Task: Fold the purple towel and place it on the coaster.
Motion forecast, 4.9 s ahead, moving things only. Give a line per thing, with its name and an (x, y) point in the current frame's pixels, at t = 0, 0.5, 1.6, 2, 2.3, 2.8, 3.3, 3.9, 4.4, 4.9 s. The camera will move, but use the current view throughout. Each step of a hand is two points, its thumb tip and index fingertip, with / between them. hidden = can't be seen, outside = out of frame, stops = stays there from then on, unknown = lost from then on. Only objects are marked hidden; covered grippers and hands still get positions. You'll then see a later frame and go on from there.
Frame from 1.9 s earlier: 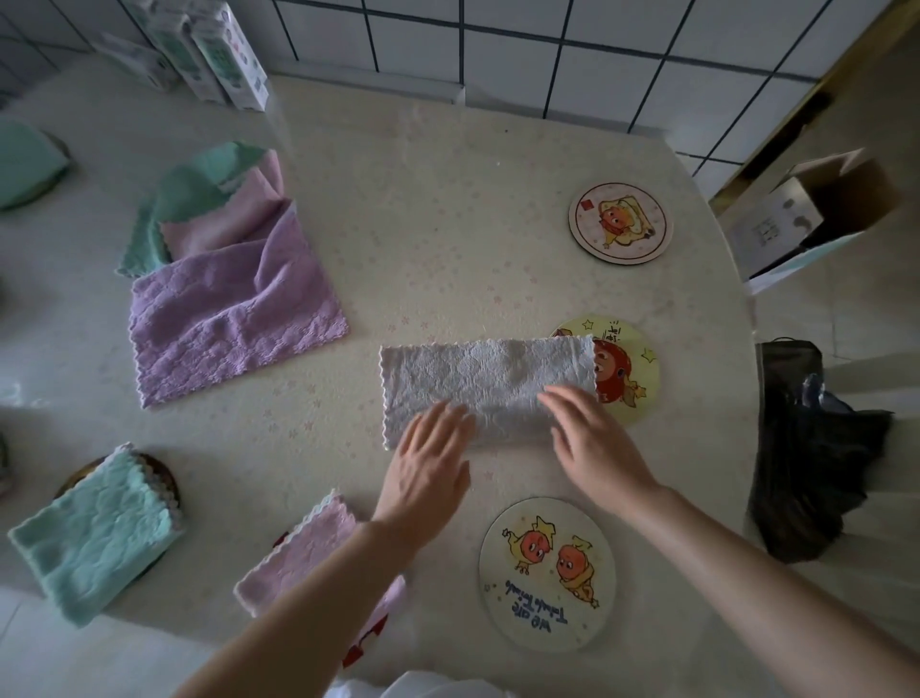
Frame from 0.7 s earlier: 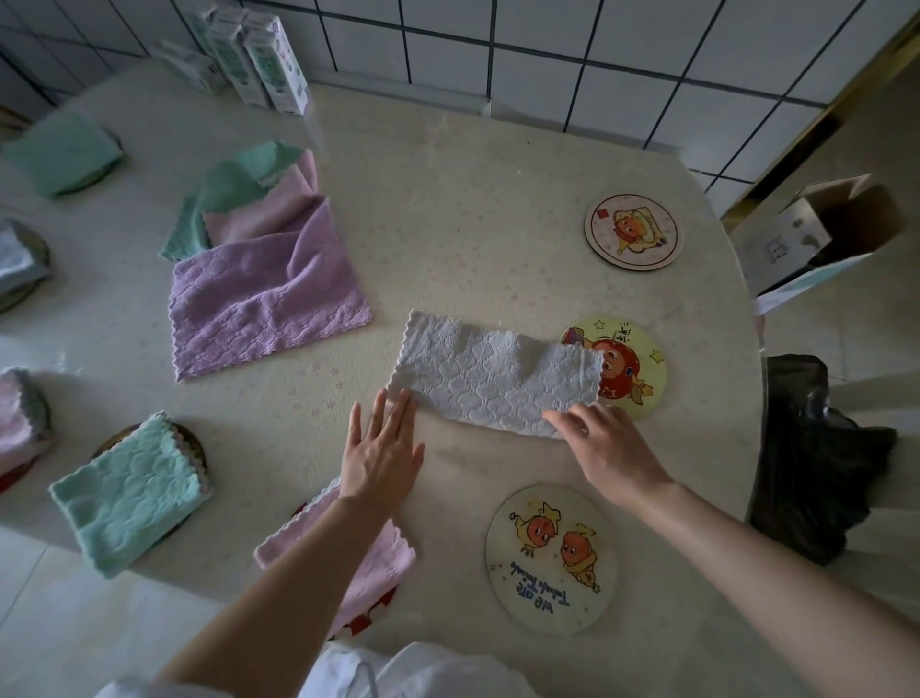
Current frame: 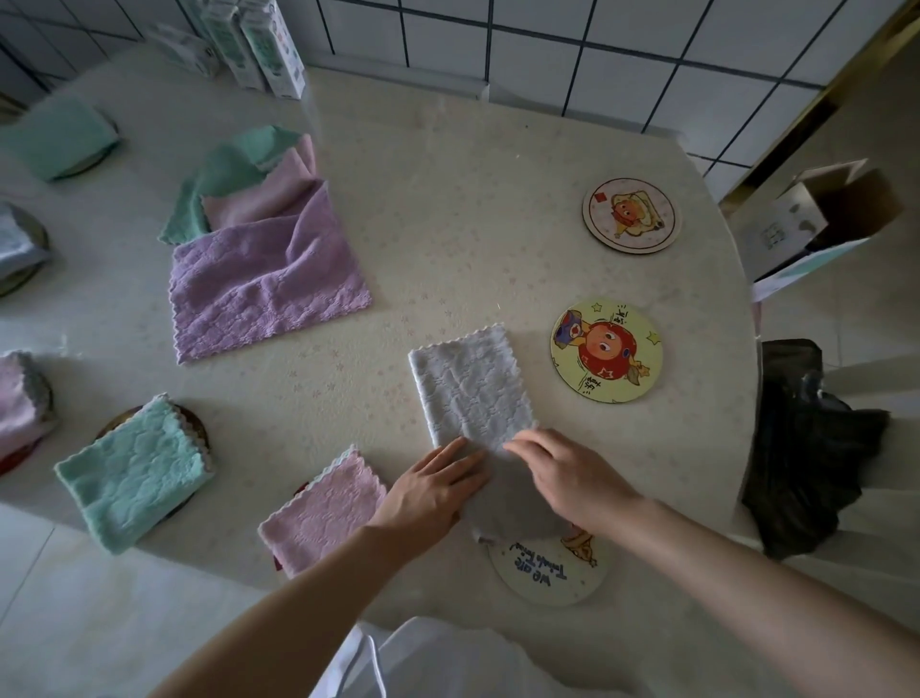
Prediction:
grey and purple towel: (486, 425) (488, 437) (475, 395) (475, 391) (471, 392) (476, 396) (532, 462) (546, 522) (550, 528) (557, 517)
left hand: (465, 497)/(487, 474) (459, 491)/(474, 453) (421, 361)/(410, 365) (417, 358)/(405, 354) (427, 363)/(415, 351) (434, 362)/(429, 350) (491, 440)/(498, 430) (498, 504)/(488, 502) (430, 448)/(433, 438) (290, 362)/(294, 340)
right hand: (536, 463)/(506, 441) (561, 464)/(513, 442) (493, 349)/(510, 349) (504, 342)/(518, 342) (499, 377)/(532, 364) (512, 418)/(524, 399) (584, 492)/(576, 478) (612, 554)/(623, 540) (598, 476)/(599, 454) (436, 338)/(426, 332)

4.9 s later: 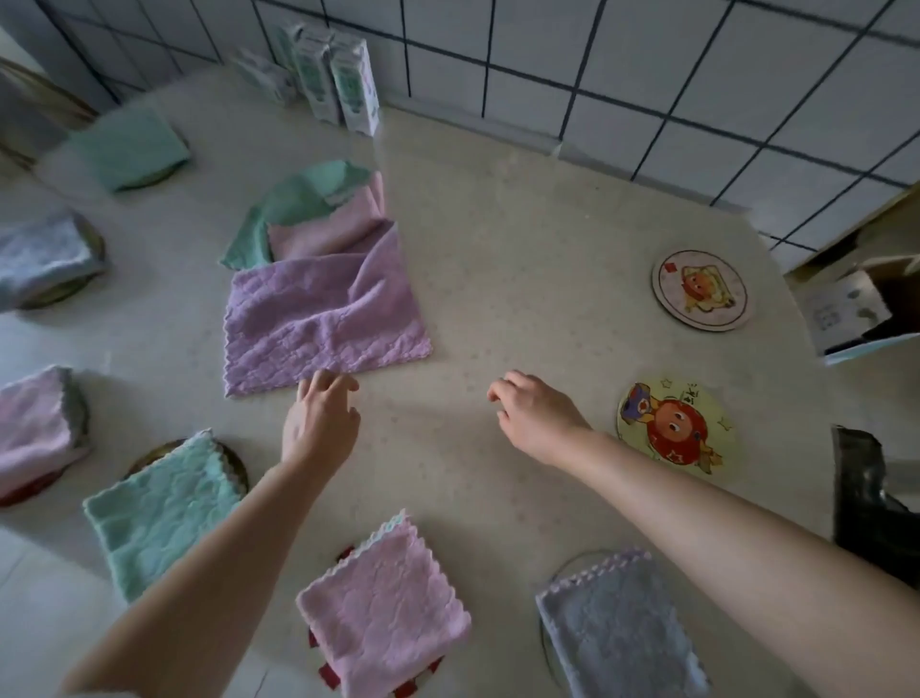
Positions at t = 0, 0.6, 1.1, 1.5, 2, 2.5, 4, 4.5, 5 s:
purple and grey towel: (325, 314) (319, 310) (335, 293) (384, 279) (506, 346) (575, 508) (527, 447) stops
left hand: (346, 410)/(351, 386) (302, 385)/(312, 365) (292, 362)/(296, 355) (296, 307)/(316, 289) (407, 371)/(416, 345) (498, 612)/(519, 580) (416, 447)/(424, 460) (475, 491)/(458, 456) (552, 570)/(513, 521)
right hand: (505, 404)/(493, 394) (431, 365)/(416, 354) (424, 300)/(425, 293) (486, 237)/(482, 235) (629, 326)/(627, 322) (726, 535)/(705, 529) (598, 368)/(602, 378) (610, 418)/(599, 390) (670, 485)/(618, 461)

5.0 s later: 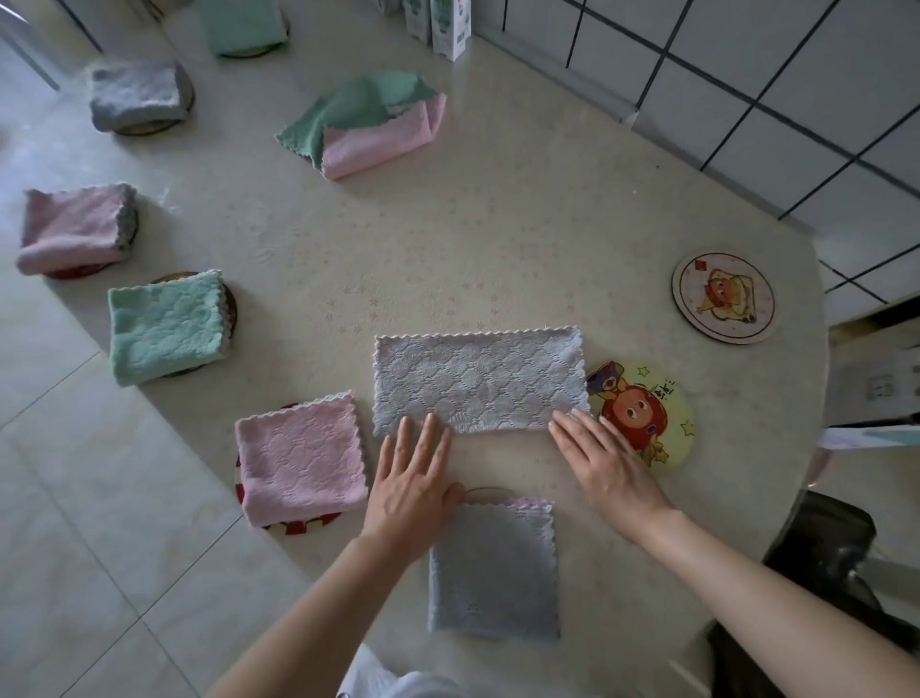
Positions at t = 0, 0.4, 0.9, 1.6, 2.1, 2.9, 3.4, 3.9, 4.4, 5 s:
purple and grey towel: (480, 380) (480, 375) (482, 351) (496, 430) (486, 406) (482, 411) (482, 416) (504, 413) (637, 405) (655, 410)
left hand: (456, 485)/(442, 436) (458, 467)/(428, 420) (483, 429)/(476, 372) (469, 487)/(498, 453) (456, 457)/(448, 462) (441, 412)/(427, 439) (430, 414)/(415, 424) (463, 418)/(454, 427) (572, 413)/(571, 406) (593, 417)/(583, 420)
right hand: (599, 456)/(560, 419) (597, 457)/(562, 422) (559, 437)/(537, 422) (585, 477)/(521, 444) (548, 448)/(531, 440) (534, 418)/(552, 439) (521, 417)/(545, 419) (545, 434)/(556, 444) (662, 417)/(665, 416) (682, 436)/(688, 437)

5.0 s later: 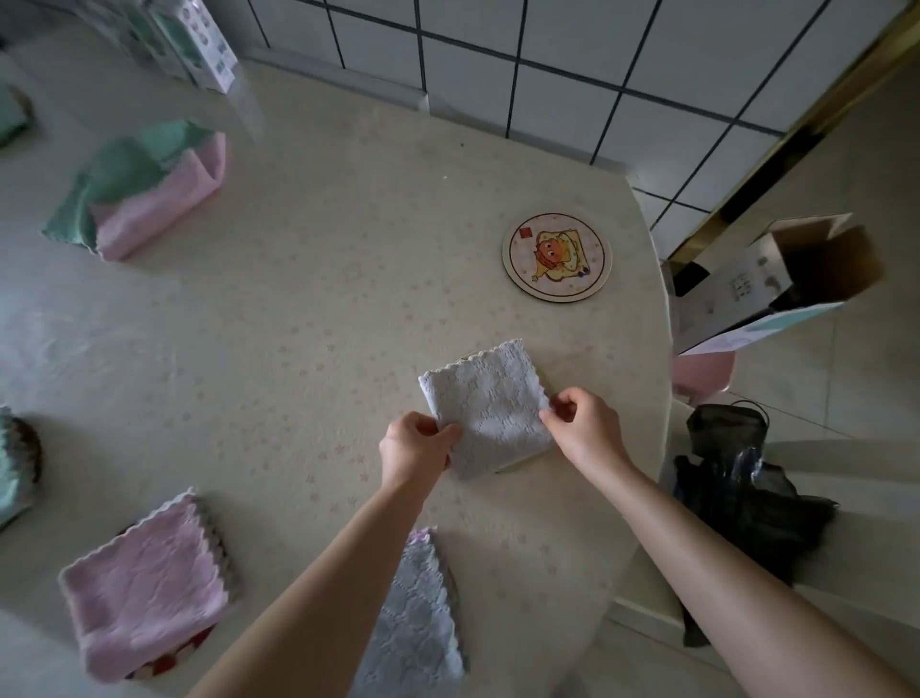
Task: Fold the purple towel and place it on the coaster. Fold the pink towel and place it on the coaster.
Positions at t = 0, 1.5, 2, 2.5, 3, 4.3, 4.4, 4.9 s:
pink and green towel: (141, 189) (135, 184) (149, 191) (154, 202) (126, 123) (295, 425) (297, 419) (319, 399)
left hand: (452, 426)/(444, 432) (116, 220)/(97, 192) (179, 217)/(159, 182) (175, 271)/(164, 258) outside (189, 493)/(177, 489) (182, 463)/(178, 457) (179, 416)/(180, 418)
right hand: (545, 413)/(552, 411) (211, 180)/(168, 149) (223, 213)/(224, 204) (285, 181)/(271, 191) (226, 50)/(221, 54) (424, 407)/(412, 404) (410, 374)/(401, 373) (396, 326)/(388, 329)

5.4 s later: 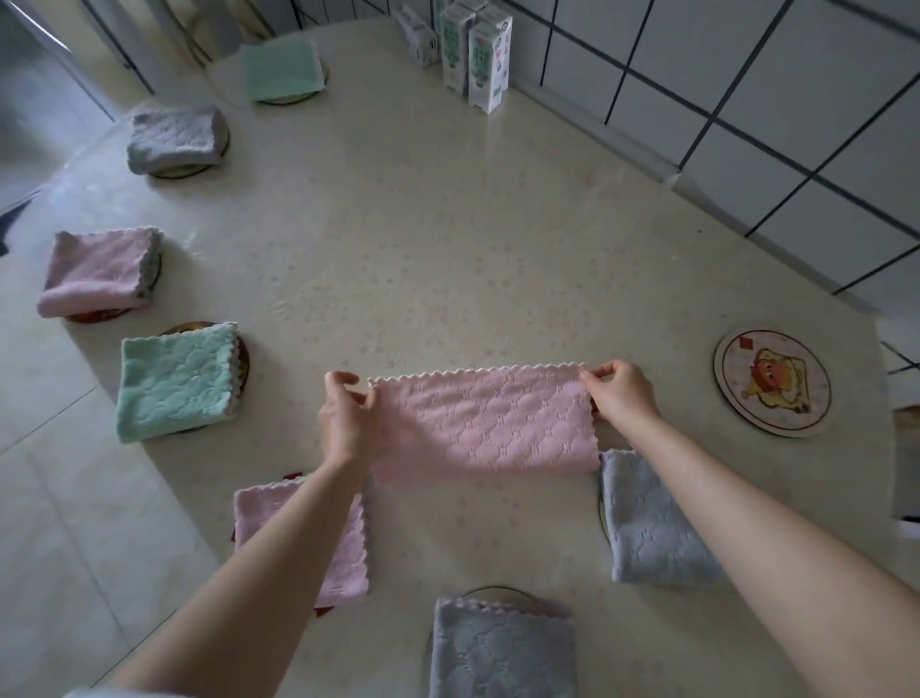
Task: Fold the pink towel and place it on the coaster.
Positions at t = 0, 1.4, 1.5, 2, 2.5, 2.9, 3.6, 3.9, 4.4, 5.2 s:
pink and green towel: (484, 422) (486, 404) (479, 405) (473, 459) (478, 497) (460, 468) (464, 467) (470, 467) (509, 463) (772, 391)
left hand: (375, 382)/(359, 382) (435, 475)/(411, 421) (450, 475)/(430, 414) (489, 546)/(498, 520) (438, 542)/(457, 555) (424, 471)/(436, 497) (418, 474)/(399, 476) (416, 436)/(410, 425) (463, 434)/(455, 425) (726, 355)/(715, 353)
right hand: (579, 374)/(587, 382) (581, 499)/(552, 464) (557, 485)/(537, 474) (525, 546)/(507, 535) (553, 557)/(522, 524) (510, 459)/(538, 479) (522, 460)/(533, 480) (507, 472)/(542, 458) (550, 487)/(563, 488) (845, 390)/(841, 397)

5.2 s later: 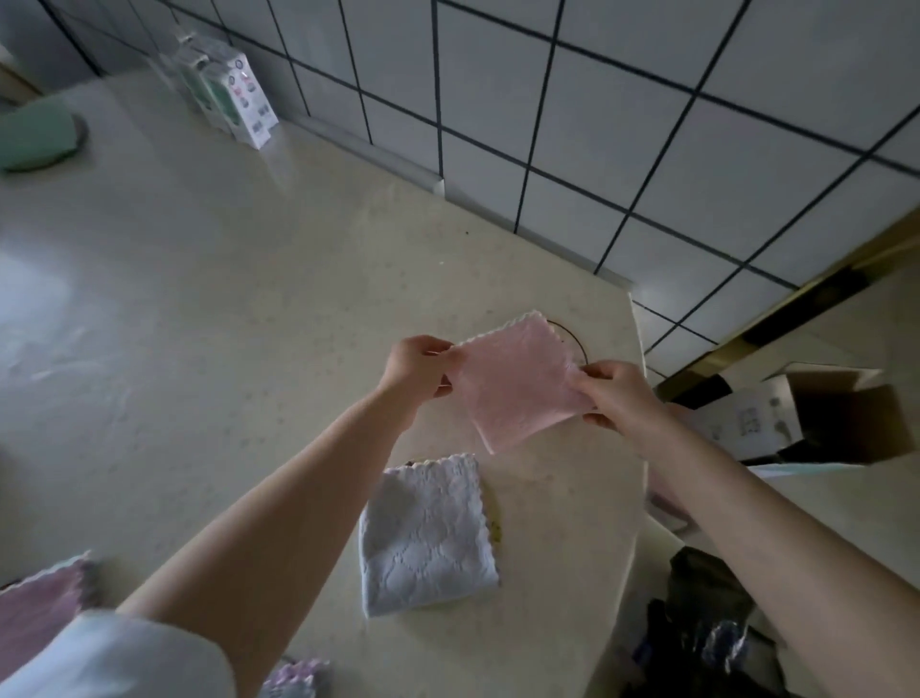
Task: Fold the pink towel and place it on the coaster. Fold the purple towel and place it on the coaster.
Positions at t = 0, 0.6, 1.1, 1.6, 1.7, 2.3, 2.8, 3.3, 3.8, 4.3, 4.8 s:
grey and purple towel: (295, 679) (295, 679) (295, 679) (295, 679) (295, 679) (295, 679) (295, 679) (295, 679) outside outside outside
pink and green towel: (517, 381) (533, 369) stops
left hand: (461, 355)/(457, 355) (476, 339)/(478, 339) (474, 360)/(470, 366) (450, 378)/(447, 372) (428, 401)/(423, 384) (382, 576)/(369, 571) (415, 604)/(401, 606) (305, 673)/(296, 661) outside outside outside
right hand: (567, 369)/(566, 376) (586, 366)/(580, 364) (588, 334)/(585, 336) (559, 381)/(591, 341) (556, 403)/(584, 365) (472, 503)/(485, 472) (472, 487)/(460, 464) (431, 578)/(418, 545) outside outside outside

